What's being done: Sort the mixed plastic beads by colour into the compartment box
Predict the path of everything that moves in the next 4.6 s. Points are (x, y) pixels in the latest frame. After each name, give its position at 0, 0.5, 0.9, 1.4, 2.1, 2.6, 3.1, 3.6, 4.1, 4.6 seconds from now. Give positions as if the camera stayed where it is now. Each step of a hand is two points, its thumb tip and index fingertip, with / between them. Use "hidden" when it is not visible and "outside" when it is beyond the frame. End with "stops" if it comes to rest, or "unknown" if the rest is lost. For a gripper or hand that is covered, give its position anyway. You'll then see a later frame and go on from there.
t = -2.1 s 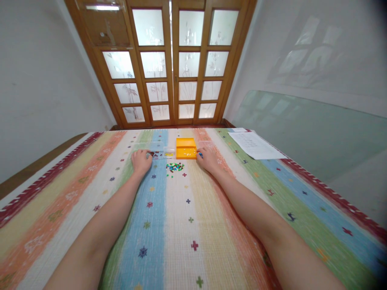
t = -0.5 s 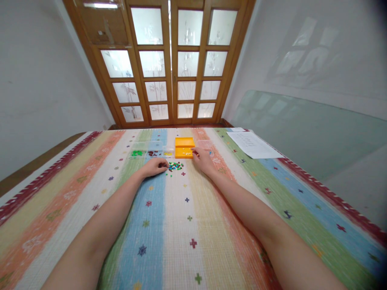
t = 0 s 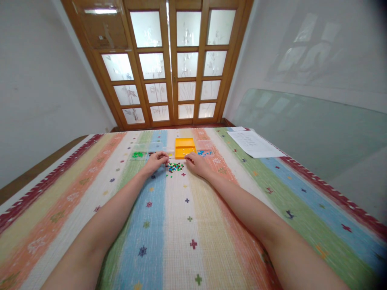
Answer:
small yellow bead: (168, 156) (178, 149) hidden hidden hidden hidden hidden hidden hidden hidden
left hand: (168, 159)/(168, 158) (178, 149)/(178, 147) (173, 155)/(176, 154) (165, 166)/(167, 166) (154, 156)/(157, 155) (135, 153)/(135, 148) (166, 164)/(167, 164) (168, 167)/(169, 168) stops

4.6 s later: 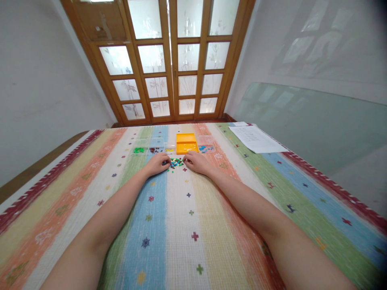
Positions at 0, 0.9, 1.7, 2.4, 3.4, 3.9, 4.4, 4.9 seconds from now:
small dark red bead: (170, 163) (153, 148) hidden hidden hidden hidden hidden hidden
small green bead: hidden hidden (168, 161) (140, 147) hidden hidden hidden hidden
small green bead: hidden hidden hidden hidden hidden (180, 165) (143, 145) (135, 147)
small blue bead: hidden hidden hidden hidden hidden hidden (181, 165) (184, 157)
left hand: (169, 165)/(171, 165) (153, 148)/(153, 146) (168, 163)/(169, 164) (141, 147)/(141, 147) (179, 168)/(181, 167) (178, 167)/(180, 167) (143, 146)/(144, 145) (135, 149)/(134, 148)

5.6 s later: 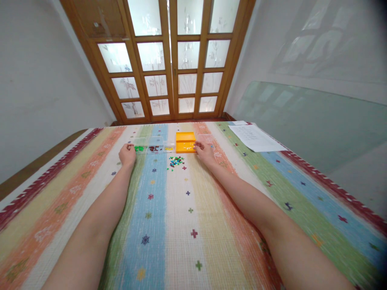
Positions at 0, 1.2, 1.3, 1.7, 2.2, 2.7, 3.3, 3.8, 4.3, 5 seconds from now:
left hand: (132, 148)/(133, 146) (133, 151)/(137, 148) (131, 151)/(136, 148) (137, 151)/(139, 150) (138, 151)/(141, 151) (141, 151)/(143, 152) (139, 149)/(142, 146) (147, 150)/(148, 144) (143, 151)/(147, 149) (146, 152)/(149, 150)

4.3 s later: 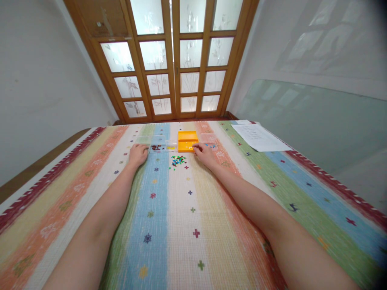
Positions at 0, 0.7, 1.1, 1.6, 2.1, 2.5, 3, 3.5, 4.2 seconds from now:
left hand: (146, 150)/(149, 148) (148, 151)/(151, 149) (148, 151)/(152, 149) (149, 151)/(151, 149) (148, 151)/(150, 150) (146, 148)/(150, 145) (163, 153)/(166, 151) (170, 160)/(171, 161) (177, 165)/(179, 166)
right hand: (196, 149)/(192, 147) (196, 149)/(192, 149) (196, 149)/(192, 149) (196, 149)/(192, 149) (196, 149)/(192, 150) (196, 149)/(192, 150) (195, 150)/(191, 150) (190, 154)/(187, 155) (185, 162)/(184, 163)

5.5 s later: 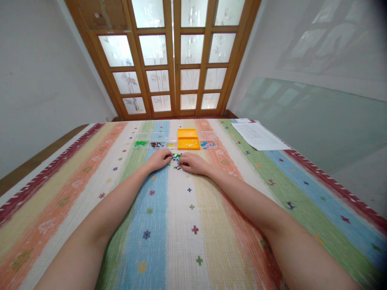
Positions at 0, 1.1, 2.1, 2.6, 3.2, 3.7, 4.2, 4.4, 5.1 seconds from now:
small white bead: hidden (186, 153) (191, 145) (195, 141) hidden hidden hidden hidden hidden
small white bead: hidden hidden hidden hidden hidden hidden (180, 158) (191, 146) (195, 141)
right hand: (182, 166)/(180, 167) (187, 155)/(186, 156) (193, 148)/(190, 148) (198, 145)/(194, 141) (180, 165)/(178, 165) (180, 161)/(180, 161) (181, 161)/(180, 161) (193, 149)/(191, 149) (198, 145)/(194, 144)

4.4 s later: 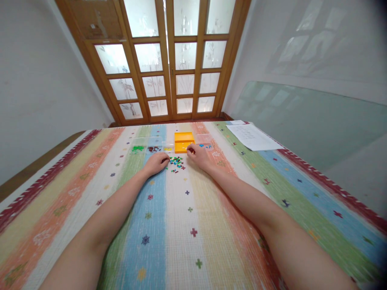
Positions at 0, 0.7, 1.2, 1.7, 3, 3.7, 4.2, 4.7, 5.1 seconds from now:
small blue bead: hidden hidden hidden (176, 167) (203, 142) hidden hidden hidden hidden
small dark red bead: hidden hidden hidden hidden (176, 171) (158, 149) (151, 147) hidden hidden
left hand: (169, 161)/(171, 162) (169, 161)/(170, 162) (169, 161)/(170, 162) (169, 160)/(170, 162) (177, 174)/(177, 173) (158, 150)/(158, 150) (150, 150)/(152, 144) (156, 151)/(159, 148) (170, 163)/(171, 163)
right hand: (189, 152)/(187, 152) (195, 148)/(191, 147) (176, 171)/(175, 172) (177, 170)/(176, 170) (205, 143)/(203, 142) (200, 145)/(198, 144) (200, 146)/(197, 145) (191, 151)/(187, 151) (183, 158)/(181, 159)

